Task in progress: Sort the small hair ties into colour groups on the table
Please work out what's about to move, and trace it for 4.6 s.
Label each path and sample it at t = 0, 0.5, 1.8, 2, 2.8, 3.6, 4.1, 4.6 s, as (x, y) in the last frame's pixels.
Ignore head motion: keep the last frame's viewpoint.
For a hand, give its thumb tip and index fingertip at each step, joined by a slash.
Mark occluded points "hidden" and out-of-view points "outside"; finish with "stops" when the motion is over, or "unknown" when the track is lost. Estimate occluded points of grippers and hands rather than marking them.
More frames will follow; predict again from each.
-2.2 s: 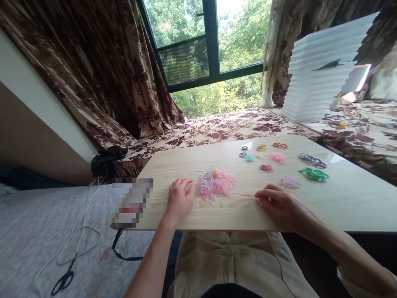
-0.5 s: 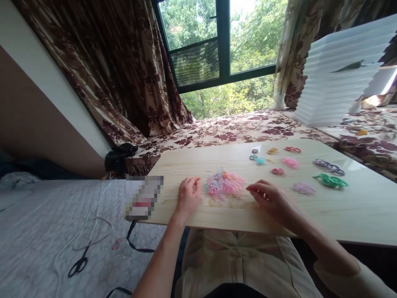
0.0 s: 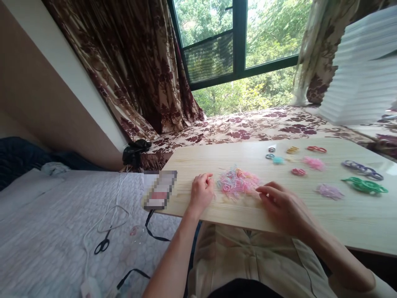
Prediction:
reddish-pink hair tie: hidden (243, 173) (295, 171) (313, 163) (306, 173) (327, 148) (319, 149) hidden
right hand: (261, 193)/(255, 194) (249, 172)/(242, 175) (294, 170)/(293, 173) (315, 165)/(312, 167) (301, 172)/(307, 177) (324, 144)/(326, 140) (317, 132)/(320, 129) (266, 187)/(262, 193)

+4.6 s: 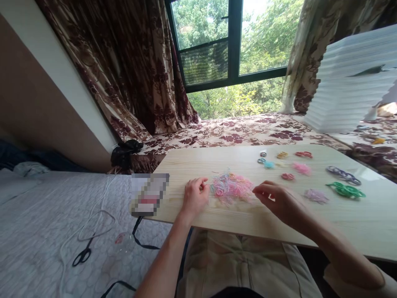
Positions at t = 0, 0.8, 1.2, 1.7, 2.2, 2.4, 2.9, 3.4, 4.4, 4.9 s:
thin pink hair tie: hidden (251, 201) (256, 201) (262, 207) (260, 206) (261, 211) (262, 207) (269, 209) (303, 167) hidden
right hand: (258, 191)/(254, 197) (254, 199)/(254, 204) (259, 199)/(259, 207) (277, 209)/(269, 206) (281, 215)/(262, 205) (281, 216)/(263, 210) (268, 209)/(262, 207) (272, 206)/(268, 212) (304, 166)/(301, 168) (259, 195)/(254, 198)

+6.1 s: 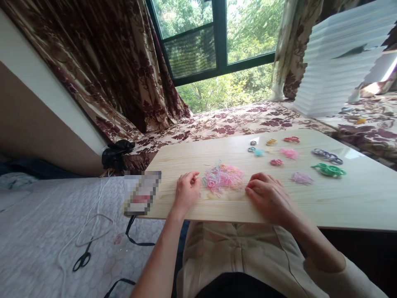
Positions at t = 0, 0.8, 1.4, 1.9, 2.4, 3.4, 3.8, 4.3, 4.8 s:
thin lilac hair tie: hidden (241, 190) (244, 190) (245, 192) (246, 193) (293, 179) (306, 176) hidden hidden
right hand: (247, 187)/(248, 192) (251, 190)/(242, 192) (257, 187)/(247, 190) (255, 190)/(246, 193) (252, 192)/(246, 192) (294, 176)/(293, 179) (309, 171)/(310, 175) (265, 181)/(262, 185) (252, 186)/(251, 189)

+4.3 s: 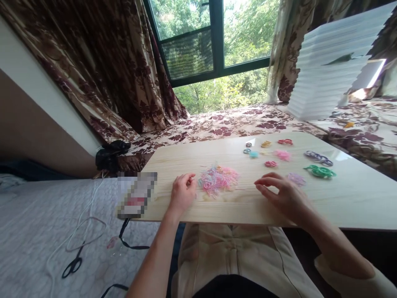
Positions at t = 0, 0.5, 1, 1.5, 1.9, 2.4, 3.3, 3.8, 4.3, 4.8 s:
thin pale pink hair tie: hidden hidden hidden (241, 191) (240, 194) (241, 195) (240, 195) (240, 195) (247, 195) (256, 186)
right hand: (260, 182)/(256, 186) (247, 187)/(246, 190) (247, 186)/(247, 192) (249, 190)/(243, 194) (250, 192)/(240, 194) (252, 192)/(242, 196) (250, 196)/(249, 197) (253, 192)/(251, 197) (249, 192)/(249, 198) (258, 185)/(257, 188)

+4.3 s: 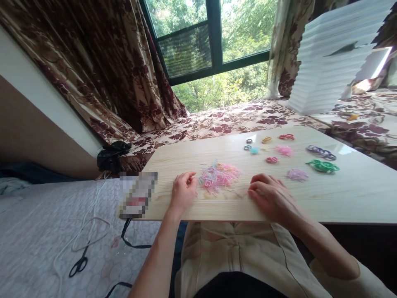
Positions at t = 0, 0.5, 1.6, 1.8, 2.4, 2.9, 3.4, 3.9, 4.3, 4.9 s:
thin pale pink hair tie: (248, 192) (257, 182) hidden hidden hidden hidden hidden hidden hidden hidden
thin pale yellow hair tie: hidden hidden hidden (245, 194) (245, 193) (247, 193) (262, 163) (273, 143) hidden hidden
right hand: (251, 189)/(251, 195) (259, 182)/(258, 185) (272, 165)/(273, 170) (255, 190)/(252, 194) (251, 191)/(247, 191) (248, 191)/(249, 197) unknown

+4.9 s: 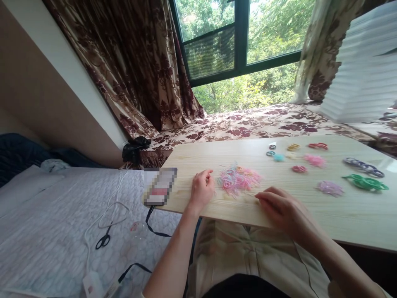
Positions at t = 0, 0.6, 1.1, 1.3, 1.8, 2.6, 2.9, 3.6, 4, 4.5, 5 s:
thick pink hair tie: (227, 184) (227, 184) (226, 182) (228, 181) (226, 183) (247, 174) (248, 172) (265, 191) (276, 202) (277, 200) (282, 202)
right hand: (262, 197)/(255, 199) (234, 184)/(225, 188) (235, 181)/(226, 185) (235, 180)/(227, 183) (229, 181)/(228, 186) (245, 173)/(244, 171) (246, 170)/(244, 170) (262, 185)/(261, 191) (292, 198)/(286, 201) (276, 202)/(274, 206) (286, 197)/(281, 204)

